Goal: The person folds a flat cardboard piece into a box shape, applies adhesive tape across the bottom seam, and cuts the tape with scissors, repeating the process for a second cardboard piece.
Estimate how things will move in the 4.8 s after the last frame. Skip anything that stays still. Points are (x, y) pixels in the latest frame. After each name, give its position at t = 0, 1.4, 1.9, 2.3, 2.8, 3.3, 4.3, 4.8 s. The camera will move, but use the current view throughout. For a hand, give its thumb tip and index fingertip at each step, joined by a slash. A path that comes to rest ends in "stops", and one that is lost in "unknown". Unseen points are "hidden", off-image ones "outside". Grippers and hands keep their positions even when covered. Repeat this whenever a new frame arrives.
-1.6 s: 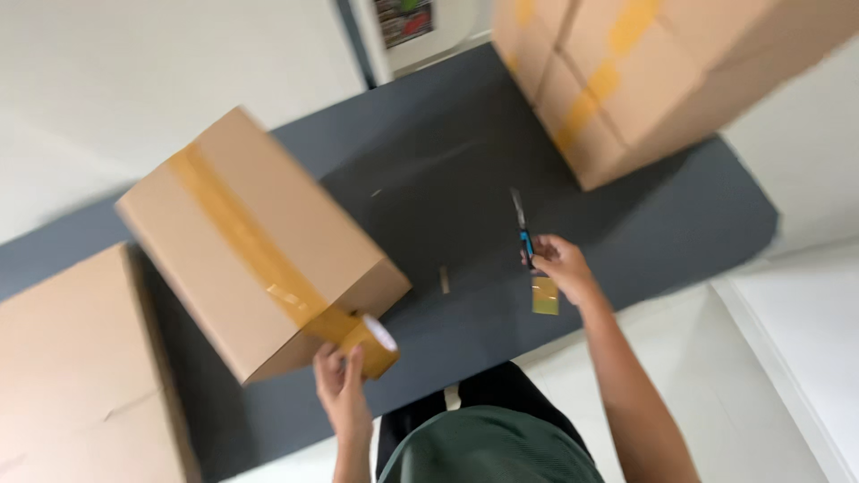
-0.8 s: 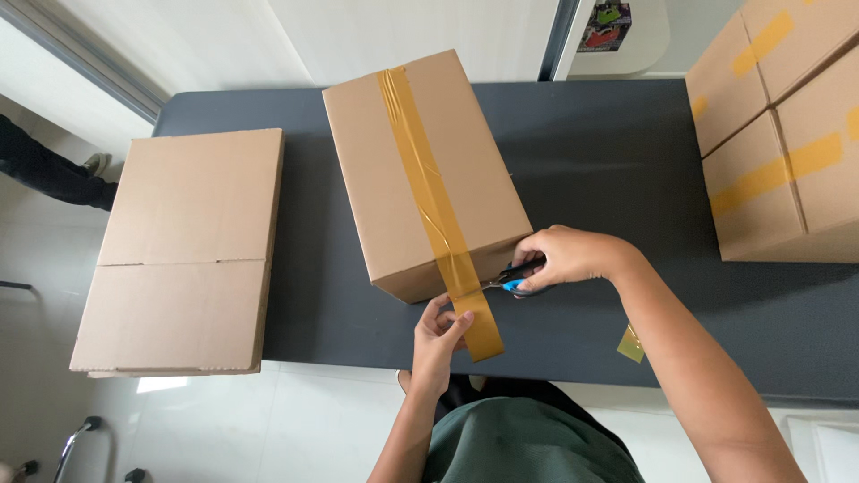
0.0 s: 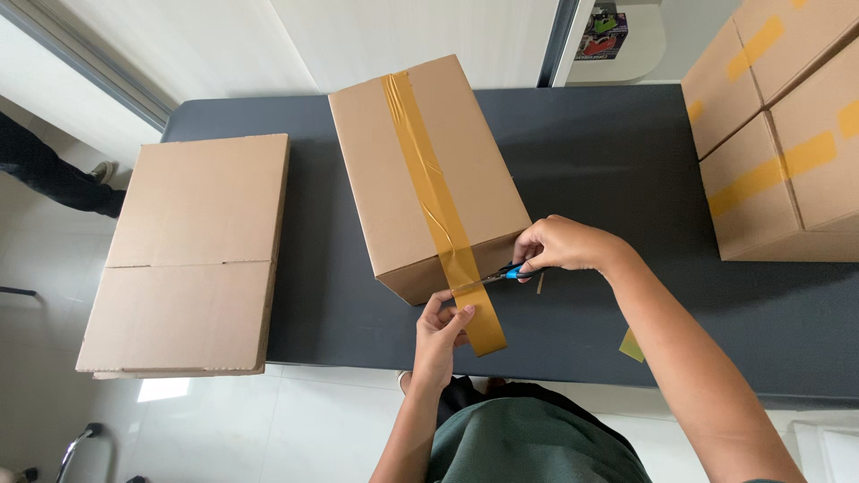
roll of yellow-brown packing tape: (483, 326) (475, 332) (467, 337) (464, 338) stops
blue-handled scissors: (510, 272) (507, 279) (507, 286) (508, 284) (510, 290) stops
left hand: (473, 308)/(463, 291) (460, 313)/(455, 303) (458, 319)/(451, 304) (460, 324)/(453, 302) (462, 323)/(454, 306) (465, 322)/(457, 304) (464, 323)/(457, 305) (457, 327)/(453, 309)
right hand: (521, 275)/(517, 270) (518, 282)/(514, 277) (513, 290)/(513, 287) (517, 291)/(509, 290) (516, 299)/(513, 294) (513, 298)/(512, 293) (514, 302)/(518, 299) (519, 309)/(516, 300)

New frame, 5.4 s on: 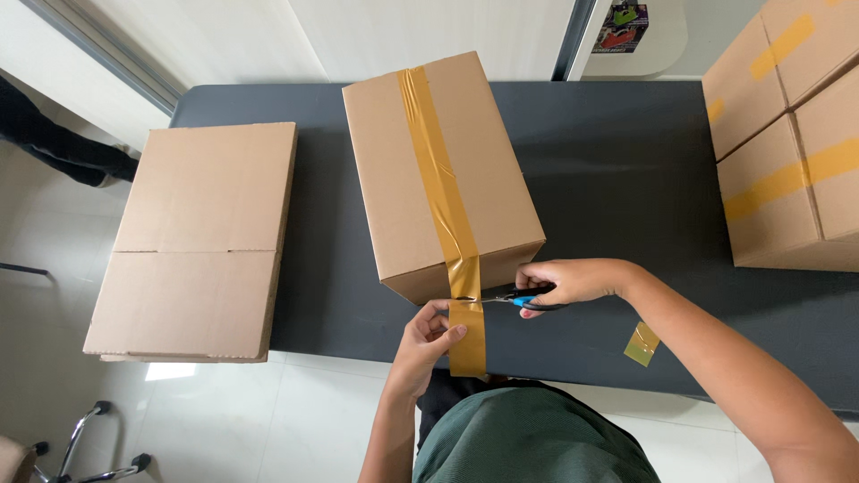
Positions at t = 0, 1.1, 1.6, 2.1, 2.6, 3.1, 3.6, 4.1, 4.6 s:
roll of yellow-brown packing tape: (467, 343) (471, 340) (483, 347) (548, 322) (565, 309) (582, 301) (574, 306) stops
blue-handled scissors: (518, 298) (516, 292) (535, 299) (619, 319) (619, 330) (621, 324) (613, 327) stops
left hand: (463, 326)/(458, 311) (467, 322)/(461, 310) (483, 333)/(478, 320) (561, 325)/(565, 308) (601, 326)/(601, 310) (607, 340)/(619, 302) (454, 299)/(463, 285) (460, 283)/(461, 291) (456, 264)/(453, 275)
right hand: (524, 310)/(530, 302) (522, 300)/(529, 294) (540, 312)/(549, 305) (613, 336)/(642, 336) (610, 342)/(633, 346) (640, 291)/(632, 291) (481, 279)/(473, 284) (481, 284)/(479, 289) (475, 264)/(478, 273)

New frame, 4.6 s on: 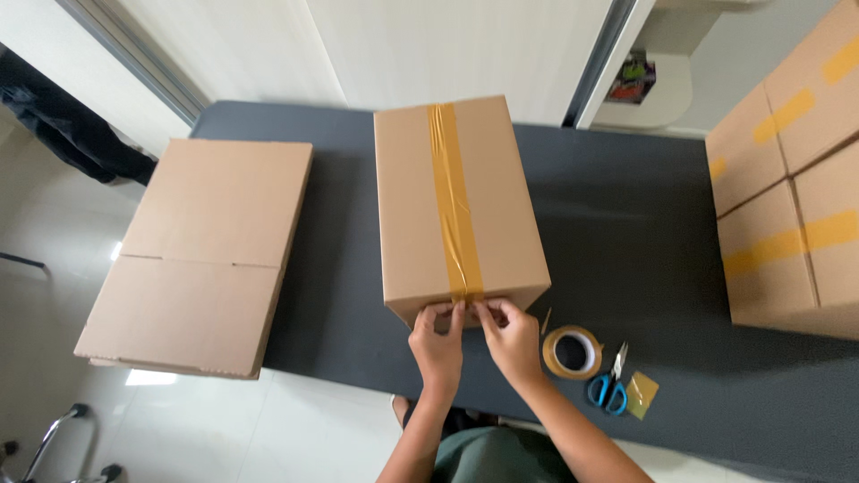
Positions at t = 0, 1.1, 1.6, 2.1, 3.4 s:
brown cardboard box with yellow tape: (460, 209) (457, 211) (457, 209) (457, 209) (437, 219)
left hand: (459, 302)/(455, 312) (434, 320)/(436, 310) (468, 301)/(466, 267) (474, 234)/(453, 203) (411, 305)/(406, 254)
right hand: (478, 303)/(480, 312) (447, 300)/(468, 272) (463, 296)/(466, 276) (462, 297)/(462, 279) (499, 324)/(513, 297)

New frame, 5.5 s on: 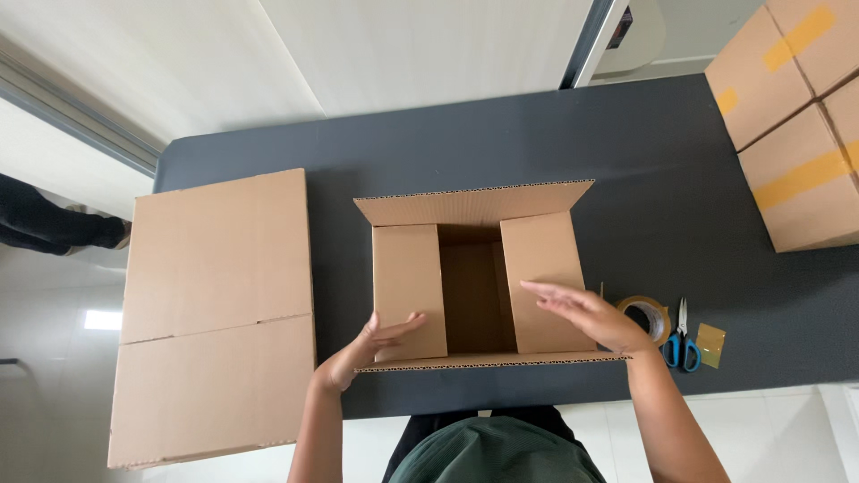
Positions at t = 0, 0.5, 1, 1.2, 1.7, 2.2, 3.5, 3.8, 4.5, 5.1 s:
roll of yellow-brown packing tape: (642, 322) (642, 322) (642, 322) (642, 322) (642, 322) (642, 322) (644, 326) (640, 306) (435, 275) (408, 281)
left hand: (375, 318)/(423, 323) (385, 371)/(400, 307) (394, 318)/(368, 299) (455, 323)/(439, 281) (496, 319)/(479, 280) (472, 313)/(464, 298) (569, 297)/(570, 259) (563, 296)/(562, 261) (402, 299)/(399, 276) (391, 278)/(392, 282)
right hand: (550, 303)/(525, 285) (640, 329)/(575, 294) (557, 299)/(587, 259) (556, 303)/(548, 274) (476, 201)/(471, 162) (482, 290)/(463, 268) (641, 331)/(665, 349) (646, 323)/(664, 324) (456, 279)/(438, 256) (421, 276)/(396, 267)

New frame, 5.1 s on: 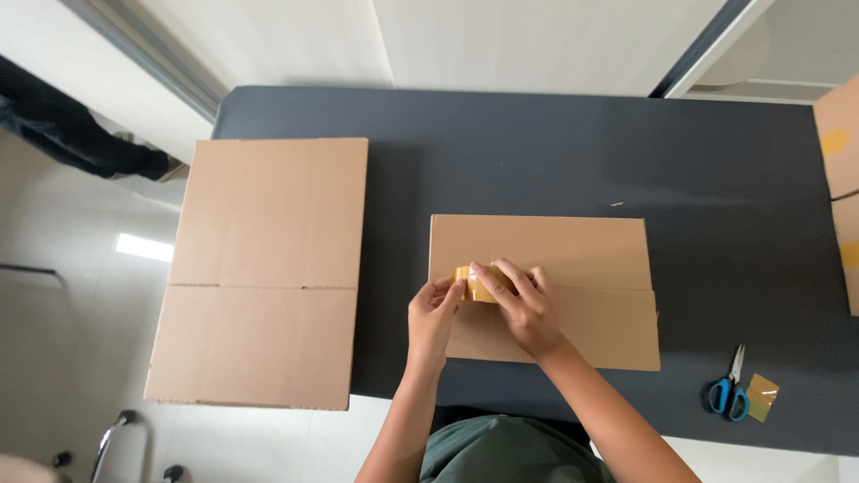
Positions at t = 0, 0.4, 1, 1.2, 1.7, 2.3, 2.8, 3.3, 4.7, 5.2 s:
roll of yellow-brown packing tape: (483, 283) (482, 286) (519, 287) (504, 286) (504, 288) (502, 292) (500, 288) (500, 287) (508, 283) (683, 295)
left hand: (465, 277)/(460, 279) (435, 271)/(437, 281) (391, 267)/(392, 277) (383, 270)/(385, 279) (391, 272)/(393, 280) (380, 278)/(383, 282) (377, 273)/(384, 278) (421, 277)/(424, 284) (477, 285)/(453, 250) (483, 284)/(463, 248)
right hand: (500, 282)/(477, 269) (508, 281)/(488, 257) (544, 285)/(512, 267) (528, 278)/(490, 268) (519, 283)/(489, 271) (528, 277)/(486, 270) (541, 281)/(486, 269) (529, 279)/(486, 268) (532, 278)/(504, 264) (696, 299)/(678, 270)

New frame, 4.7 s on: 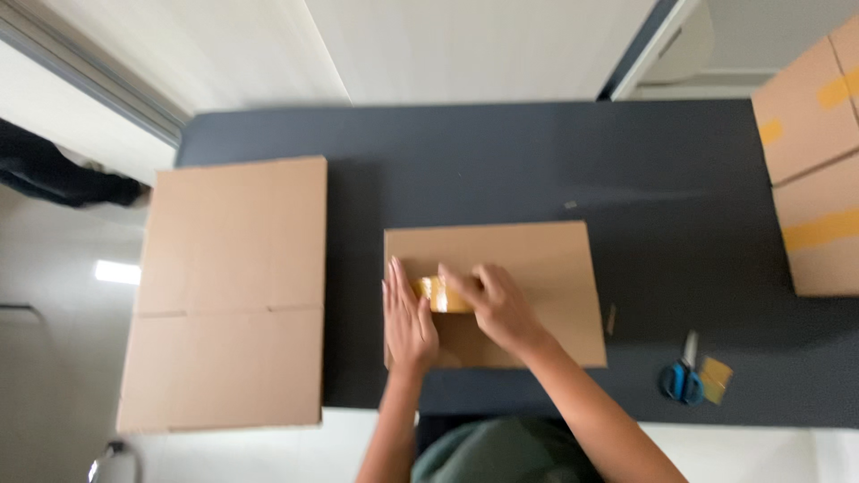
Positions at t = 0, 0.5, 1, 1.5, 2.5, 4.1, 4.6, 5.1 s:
brown cardboard box with yellow tape: (491, 295) (491, 295) (491, 295) (491, 295) (491, 295) (491, 295) (474, 284) (534, 289)
roll of yellow-brown packing tape: (451, 294) (617, 291) (635, 289) (624, 297) (610, 292) hidden hidden (581, 288)
left hand: (421, 298)/(399, 265) (432, 295)/(411, 261) (439, 292)/(416, 260) (439, 291)/(417, 260) (606, 286)/(588, 246) (420, 273)/(391, 246) (386, 275)/(359, 249) (471, 298)/(464, 257)
right hand: (476, 287)/(445, 276) (631, 293)/(610, 268) (640, 289)/(619, 269) (630, 302)/(609, 279) (619, 296)/(601, 274) unknown

